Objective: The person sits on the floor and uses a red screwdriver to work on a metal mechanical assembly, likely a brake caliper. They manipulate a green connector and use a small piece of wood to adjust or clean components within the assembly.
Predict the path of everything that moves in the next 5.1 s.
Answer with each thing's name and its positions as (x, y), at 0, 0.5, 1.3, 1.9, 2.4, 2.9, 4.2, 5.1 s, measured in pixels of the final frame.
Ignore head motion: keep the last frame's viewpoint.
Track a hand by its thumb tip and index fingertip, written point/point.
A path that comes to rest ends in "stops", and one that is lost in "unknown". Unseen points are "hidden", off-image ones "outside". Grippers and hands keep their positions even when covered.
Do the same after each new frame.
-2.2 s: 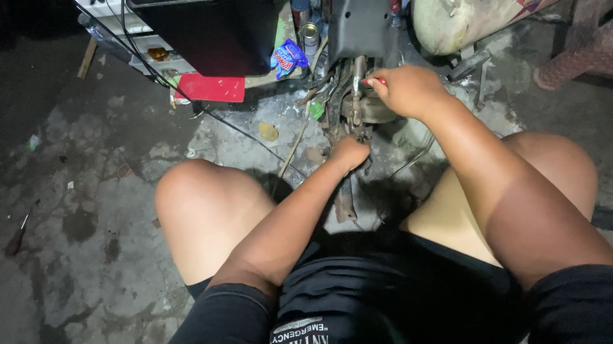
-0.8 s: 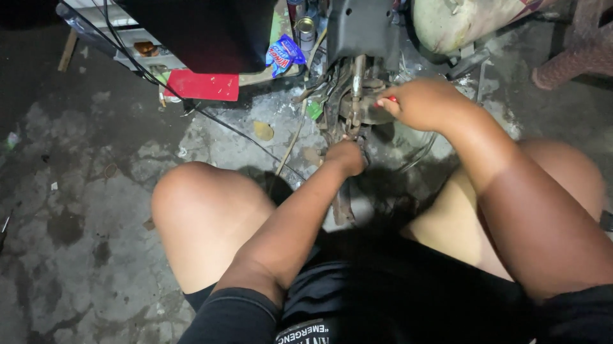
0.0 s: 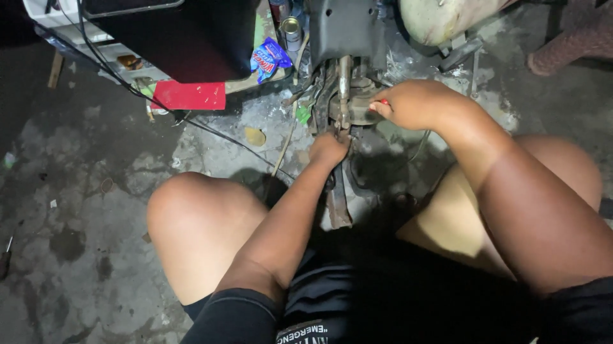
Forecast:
red-handled brush: (381, 102) (379, 103) (358, 90) (365, 94) (359, 93) (355, 96) (351, 106) (352, 107)
left hand: (347, 136)/(334, 138) (347, 132)/(336, 136) (350, 129)/(334, 147) (346, 130)/(339, 136) (353, 127)/(337, 135) (358, 126)/(335, 131) (349, 134)/(339, 141) (347, 134)/(338, 142)
right hand: (372, 105)/(372, 105) (371, 107)/(375, 105) (359, 90)/(352, 91) (358, 97)/(364, 100) (352, 94)/(353, 95) (352, 97)/(353, 98) (346, 99)/(353, 105) (346, 102)/(352, 109)

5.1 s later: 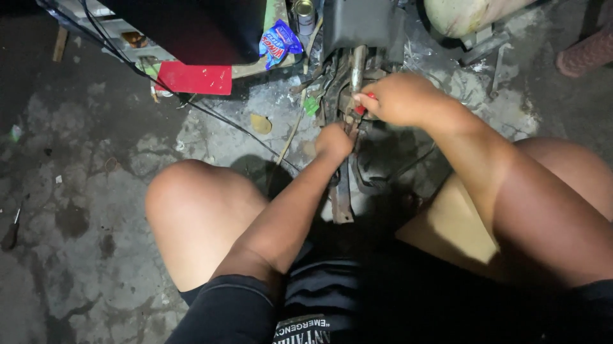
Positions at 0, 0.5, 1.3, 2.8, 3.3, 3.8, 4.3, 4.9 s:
red-handled brush: (364, 104) (367, 101) (366, 90) (372, 99) (365, 105) (361, 102) (372, 102) (378, 120)
left hand: (357, 129)/(346, 136) (362, 127)/(348, 133) (357, 130)/(349, 133) (342, 119)/(344, 130) (339, 116)/(352, 141) (335, 117)/(352, 140) (345, 124)/(345, 127) (339, 125)/(337, 131)
right hand: (358, 98)/(363, 105) (359, 91)/(369, 104) (363, 86)/(369, 92) (368, 89)/(375, 102) (360, 91)/(370, 100) (355, 91)/(369, 108) (366, 89)/(378, 112) (368, 109)/(383, 117)

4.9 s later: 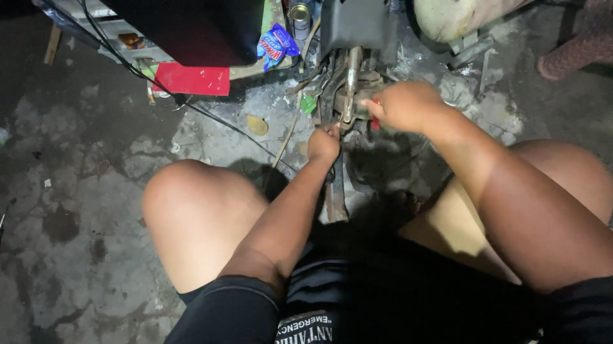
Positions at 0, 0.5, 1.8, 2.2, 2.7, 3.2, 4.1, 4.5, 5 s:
red-handled brush: (375, 117) (365, 85) (383, 82) (368, 76) (365, 54) (357, 74) (365, 81) (365, 89) (377, 75)
green connector: (308, 104) (308, 104) (308, 104) (308, 104) (308, 104) (308, 104) (308, 104) (308, 104) (328, 106)
left hand: (336, 125)/(334, 132) (354, 137)/(339, 133) (356, 136)/(333, 133) (346, 176)/(324, 167) (338, 189)/(321, 173) (327, 164)/(309, 144) (293, 105)/(291, 119) (302, 88)/(295, 92) (324, 85)/(323, 78)
right hand: (366, 106)/(379, 114) (364, 81)/(365, 81) (386, 77)/(382, 80) (370, 66)/(373, 70) (369, 57)/(366, 60) (356, 74)/(356, 79) (365, 77)/(363, 87) (373, 85)/(367, 86) (378, 78)/(371, 69)

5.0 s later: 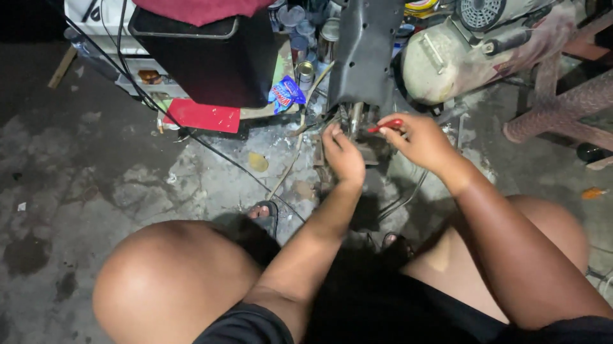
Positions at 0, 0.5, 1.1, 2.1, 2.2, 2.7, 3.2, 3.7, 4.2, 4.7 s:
red-handled brush: (383, 126) (382, 130) (361, 137) (349, 135) (349, 133) (346, 137) (360, 143) (396, 181) (408, 187) (421, 122)
green connector: (331, 149) (350, 152) (340, 157) (338, 162) (336, 160) (334, 159) (336, 158) (328, 158) (328, 155) (313, 151)
left hand: (332, 131)/(331, 125) (338, 150)/(331, 135) (351, 146)/(340, 147) (316, 146)/(336, 160) (315, 145)/(335, 159) (315, 145)/(335, 160) (318, 146)/(333, 148) (330, 150)/(325, 153) (346, 159)/(325, 154) (348, 179)/(321, 161)
right hand: (384, 129)/(377, 121) (388, 131)/(377, 127) (364, 136)/(354, 134) (355, 131)/(348, 135) (355, 131)/(347, 132) (348, 138)/(342, 141) (358, 144)/(362, 144) (395, 182)/(404, 185) (406, 184)/(415, 188) (422, 127)/(419, 121)

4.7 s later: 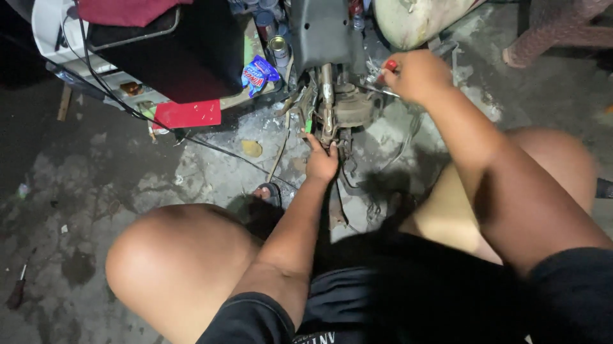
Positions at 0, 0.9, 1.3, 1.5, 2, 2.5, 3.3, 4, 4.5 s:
red-handled brush: (388, 68) (371, 85) (365, 81) (372, 85) (359, 89) (355, 103) (350, 98) (355, 88) (364, 88)
left hand: (333, 144)/(305, 132) (336, 145)/(309, 135) (329, 142)/(305, 134) (311, 131)/(316, 138) (248, 153)/(277, 149) (299, 177)/(299, 178) (311, 188)/(302, 161) (313, 179)/(306, 165) (313, 197)/(311, 166)
right hand: (389, 73)/(388, 67) (370, 87)/(373, 88) (363, 84)/(368, 92) (371, 91)/(373, 95) (362, 87)/(361, 87) (361, 105)/(355, 102) (353, 97)/(355, 98) (361, 87)/(361, 87) (370, 90)/(387, 98)

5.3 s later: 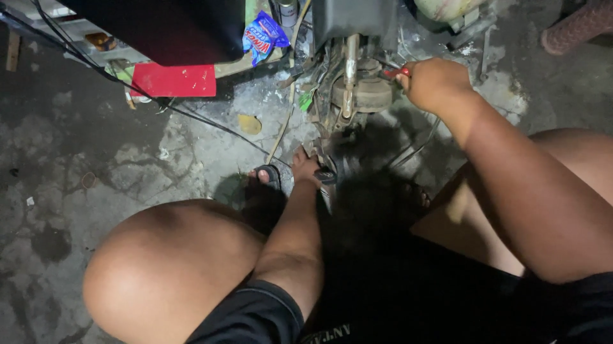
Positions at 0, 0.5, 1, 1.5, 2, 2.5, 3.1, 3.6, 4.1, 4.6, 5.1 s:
red-handled brush: (396, 73) (394, 77) (397, 77) (398, 67) (402, 88) (430, 100) (554, 127) (444, 209) (396, 178) (386, 180) (384, 167)
small brown cardboard piece: (309, 150) (309, 150) (309, 150) (306, 148) (301, 143) (381, 52) (419, 170) (374, 186) (350, 203) (351, 207) (358, 185)
left hand: (328, 178)/(315, 155) (309, 179)/(314, 151) (308, 177)/(314, 149) (309, 168)/(307, 154) (282, 144)/(286, 152) (347, 53)/(344, 50) (390, 104)/(403, 68) (359, 126)/(377, 70) (330, 135)/(338, 85) (326, 139)/(333, 94) (333, 136)/(339, 104)
right hand: (400, 74)/(411, 79) (400, 78)/(408, 80) (405, 81)/(409, 84) (409, 75)/(405, 73) (417, 93)/(419, 102) (440, 104)/(437, 105) (598, 135)/(566, 136) (456, 213)/(472, 233) (409, 172)/(397, 167) (395, 173)/(393, 178) (396, 165)/(389, 160)

